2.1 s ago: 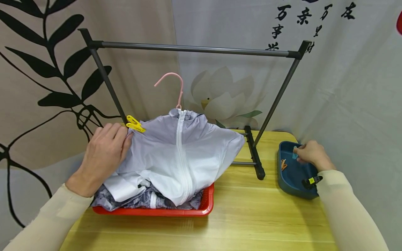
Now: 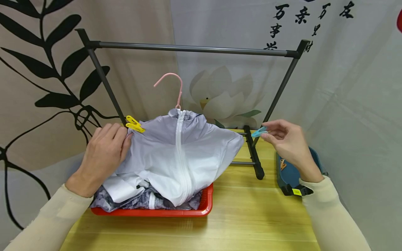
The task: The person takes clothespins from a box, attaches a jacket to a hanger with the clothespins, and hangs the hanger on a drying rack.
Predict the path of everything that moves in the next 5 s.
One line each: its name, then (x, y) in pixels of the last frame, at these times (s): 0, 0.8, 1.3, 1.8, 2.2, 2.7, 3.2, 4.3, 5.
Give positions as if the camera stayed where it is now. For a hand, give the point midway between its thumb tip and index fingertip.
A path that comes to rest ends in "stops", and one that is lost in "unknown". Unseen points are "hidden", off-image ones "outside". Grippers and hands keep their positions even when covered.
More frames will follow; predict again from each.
light blue clothespin: (259, 132) (238, 125) (230, 124) (225, 125) (222, 127) (221, 126) (220, 129) stops
right hand: (258, 131) (239, 125) (232, 124) (227, 123) (224, 123) (223, 122) (220, 124) (221, 126) (217, 144)

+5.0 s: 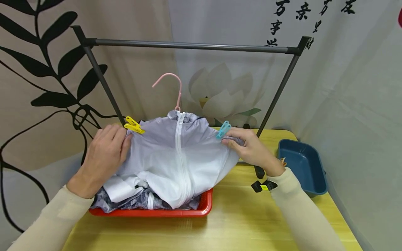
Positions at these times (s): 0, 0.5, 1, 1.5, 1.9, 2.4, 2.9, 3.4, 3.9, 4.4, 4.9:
lavender and white jacket on pink hanger: (175, 155) (175, 155) (176, 152) (178, 149) (179, 145) (188, 138) (196, 137) (200, 141) (202, 146) stops
light blue clothespin: (223, 130) (224, 131) (228, 130) (229, 125) (233, 120) (244, 113) (251, 113) (250, 118) (248, 125) (251, 129) (254, 128)
left hand: (124, 138) (126, 134) (116, 129) (119, 141) (129, 148) (158, 160) (181, 174) (185, 176) (179, 174) (176, 168) (175, 151)
right hand: (217, 143) (219, 142) (222, 141) (223, 137) (227, 133) (236, 125) (244, 125) (243, 129) (241, 136) (244, 140) (247, 139)

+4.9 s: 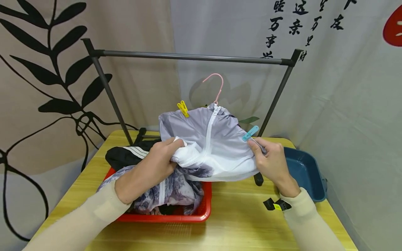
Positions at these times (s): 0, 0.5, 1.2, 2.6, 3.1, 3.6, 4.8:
lavender and white jacket on pink hanger: (204, 152) (208, 149) (210, 142) (209, 143) (207, 150) (207, 151) (214, 153)
light blue clothespin: (251, 133) (257, 133) (260, 128) (261, 129) (262, 132) stops
left hand: (175, 155) (179, 145) (180, 132) (180, 134) (152, 165) (102, 168) (201, 192)
right hand: (245, 144) (250, 144) (253, 140) (253, 140) (254, 143) stops

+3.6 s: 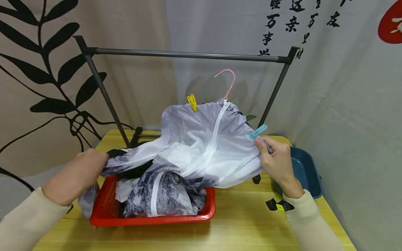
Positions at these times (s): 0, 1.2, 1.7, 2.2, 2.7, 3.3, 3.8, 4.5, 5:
lavender and white jacket on pink hanger: (205, 151) (212, 152) (210, 153) (211, 151) (213, 152) (214, 152) (218, 150) (235, 128) (242, 126)
light blue clothespin: (258, 131) (259, 133) (257, 134) (260, 134) (259, 133) (259, 134) (264, 133) (277, 125) (282, 122)
left hand: (98, 169) (199, 191) (196, 180) (194, 167) (196, 167) (202, 182) (200, 162) (202, 114) (220, 123)
right hand: (251, 142) (252, 143) (251, 144) (253, 143) (253, 143) (253, 143) (258, 143) (269, 135) (275, 131)

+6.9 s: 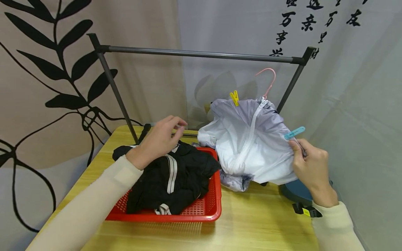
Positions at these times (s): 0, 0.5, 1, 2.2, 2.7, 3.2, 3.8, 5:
lavender and white jacket on pink hanger: (249, 144) (250, 144) (250, 144) (250, 143) (246, 132) (240, 127) (235, 128) (235, 130)
light blue clothespin: (295, 133) (296, 134) (297, 135) (297, 134) (296, 122) (287, 111) (276, 110) (272, 113)
left hand: (182, 128) (142, 110) (115, 97) (115, 93) stops
right hand: (287, 145) (289, 146) (290, 148) (290, 147) (288, 134) (279, 123) (270, 120) (271, 126)

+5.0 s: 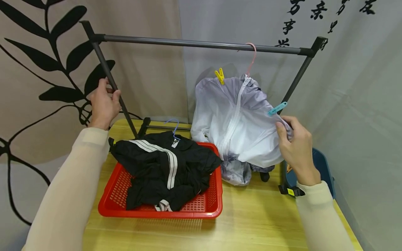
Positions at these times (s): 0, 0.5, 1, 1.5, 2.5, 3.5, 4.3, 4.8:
left hand: (113, 86) (113, 85) (113, 85) (112, 85) (131, 118) (142, 140) (140, 141) (140, 137)
right hand: (276, 122) (278, 130) (282, 138) (276, 146) (233, 154) (201, 155) (193, 153) (194, 151)

